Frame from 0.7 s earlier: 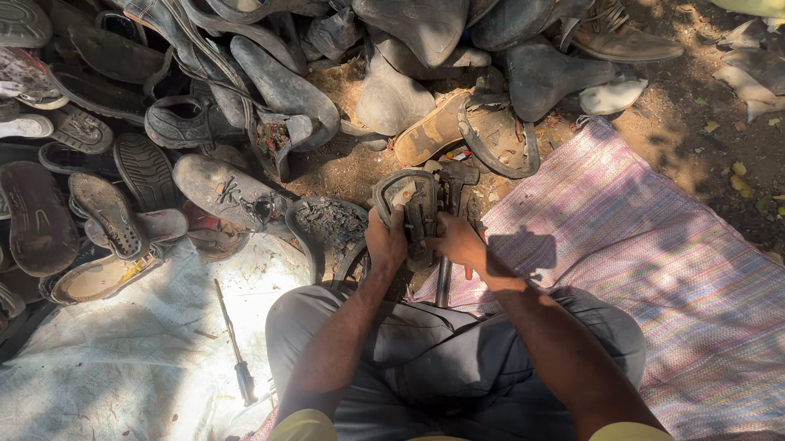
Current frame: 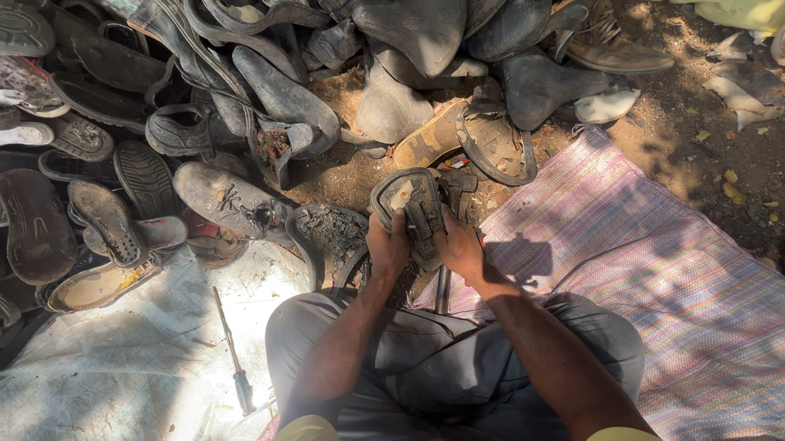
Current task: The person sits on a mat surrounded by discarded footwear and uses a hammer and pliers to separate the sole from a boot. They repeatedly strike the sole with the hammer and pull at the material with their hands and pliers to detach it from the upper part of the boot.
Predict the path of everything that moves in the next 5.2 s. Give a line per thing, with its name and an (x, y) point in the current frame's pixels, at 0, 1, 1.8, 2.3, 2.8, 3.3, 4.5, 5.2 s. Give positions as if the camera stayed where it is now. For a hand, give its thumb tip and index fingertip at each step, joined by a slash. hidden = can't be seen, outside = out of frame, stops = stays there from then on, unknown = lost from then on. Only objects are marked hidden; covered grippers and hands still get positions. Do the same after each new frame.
worn dark rubber sole piece: (411, 216) (413, 213) (407, 216) (406, 202) (398, 199) (404, 188) (389, 165) (408, 178)
left hand: (397, 209)/(394, 206) (399, 208)/(399, 198) (379, 193)/(369, 188) (418, 220)/(413, 205) (368, 191)/(365, 198) (389, 183)/(377, 187) (380, 177)/(360, 181) (398, 175)/(382, 178)
right hand: (437, 229)/(444, 200) (446, 218)/(446, 213) (434, 226)/(431, 230) (441, 217)/(435, 215) (439, 227)/(434, 221) (437, 231)/(434, 224) (261, 312)/(253, 303) (365, 289)/(361, 275)

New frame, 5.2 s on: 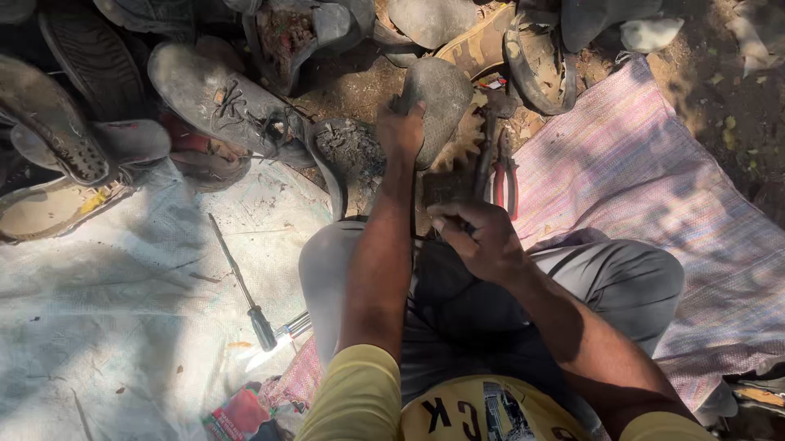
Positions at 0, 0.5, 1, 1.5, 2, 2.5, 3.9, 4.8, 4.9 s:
worn dark rubber sole piece: (433, 108) (429, 106) (416, 107) (469, 129) (455, 117) (460, 109) (462, 96) (465, 98) (468, 103)
utility knife with orange end: (285, 339) (235, 323) (263, 321) (478, 164) (484, 150) (460, 136) (445, 116) (495, 145) (490, 141)
utility knife with blue end: (282, 331) (282, 331) (229, 296) (278, 298) stops
left hand: (425, 103)/(399, 104) (429, 129)/(403, 132) (425, 131)/(402, 136) (454, 144)/(437, 118) (453, 130)/(436, 119) (444, 117)/(426, 95) (430, 100)/(425, 89) (444, 97)/(431, 84) (446, 98)/(432, 84)
right hand: (429, 226)/(422, 210) (244, 321)/(248, 320) (249, 334)/(248, 331) (489, 171)/(467, 154) (503, 172)/(501, 141) (471, 144)/(466, 111) (463, 114)/(451, 81) (500, 158)/(503, 129) (498, 154)/(500, 125)

